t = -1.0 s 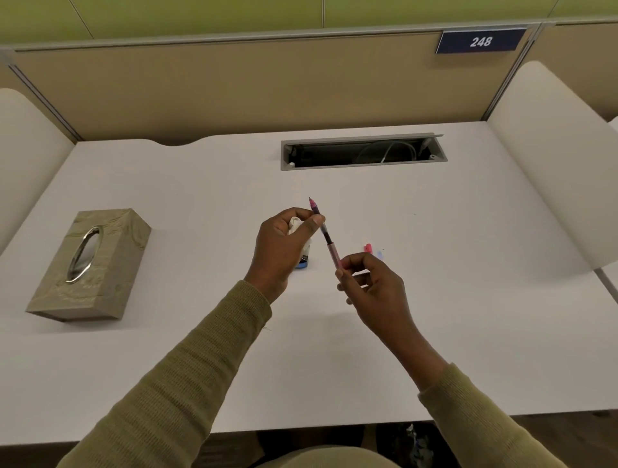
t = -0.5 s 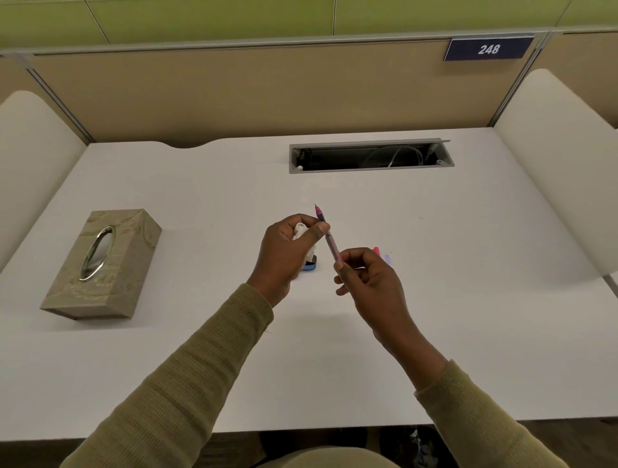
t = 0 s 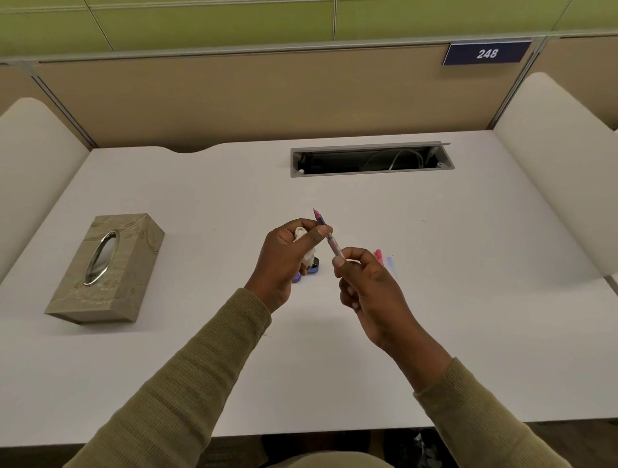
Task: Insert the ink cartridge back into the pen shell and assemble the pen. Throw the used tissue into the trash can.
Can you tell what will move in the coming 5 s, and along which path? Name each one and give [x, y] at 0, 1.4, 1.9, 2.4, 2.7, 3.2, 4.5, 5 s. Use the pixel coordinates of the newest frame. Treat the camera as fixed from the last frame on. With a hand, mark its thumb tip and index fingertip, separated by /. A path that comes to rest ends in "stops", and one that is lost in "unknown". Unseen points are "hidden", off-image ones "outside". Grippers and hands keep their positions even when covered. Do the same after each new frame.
pink fountain pen: [334, 245] [344, 247] [353, 246] [363, 247] [366, 247] [370, 254] [390, 266] [388, 269]
crumpled white tissue: [304, 242] [315, 245] [328, 244] [339, 245] [344, 245] [349, 248] [344, 281] [352, 297]
left hand: [321, 228]/[329, 230] [335, 227]/[338, 231] [345, 230]/[347, 235] [357, 230]/[358, 236] [362, 232]/[362, 237] [367, 237]/[366, 243] [354, 259]/[355, 272] [357, 270]/[363, 285]
right hand: [337, 259]/[334, 259] [355, 241]/[334, 255] [358, 246]/[351, 251] [373, 244]/[356, 253] [374, 249]/[360, 259] [375, 253]/[366, 262] [391, 276]/[399, 276] [391, 279]/[404, 276]

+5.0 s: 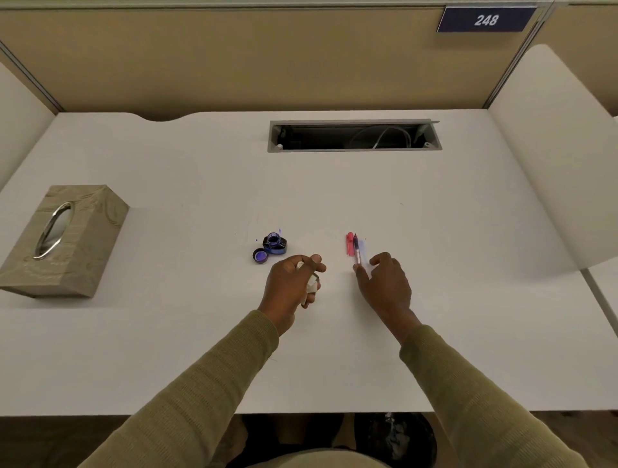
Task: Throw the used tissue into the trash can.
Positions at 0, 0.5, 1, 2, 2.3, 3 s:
crumpled white tissue: [310, 283] [319, 289] [340, 358] outside outside outside
left hand: [317, 255]/[323, 270] [314, 273]/[341, 279] [339, 349]/[352, 343] outside outside [396, 459]/[390, 456]
right hand: [358, 264]/[373, 262] [353, 280]/[361, 282] [357, 364]/[362, 367] outside outside outside

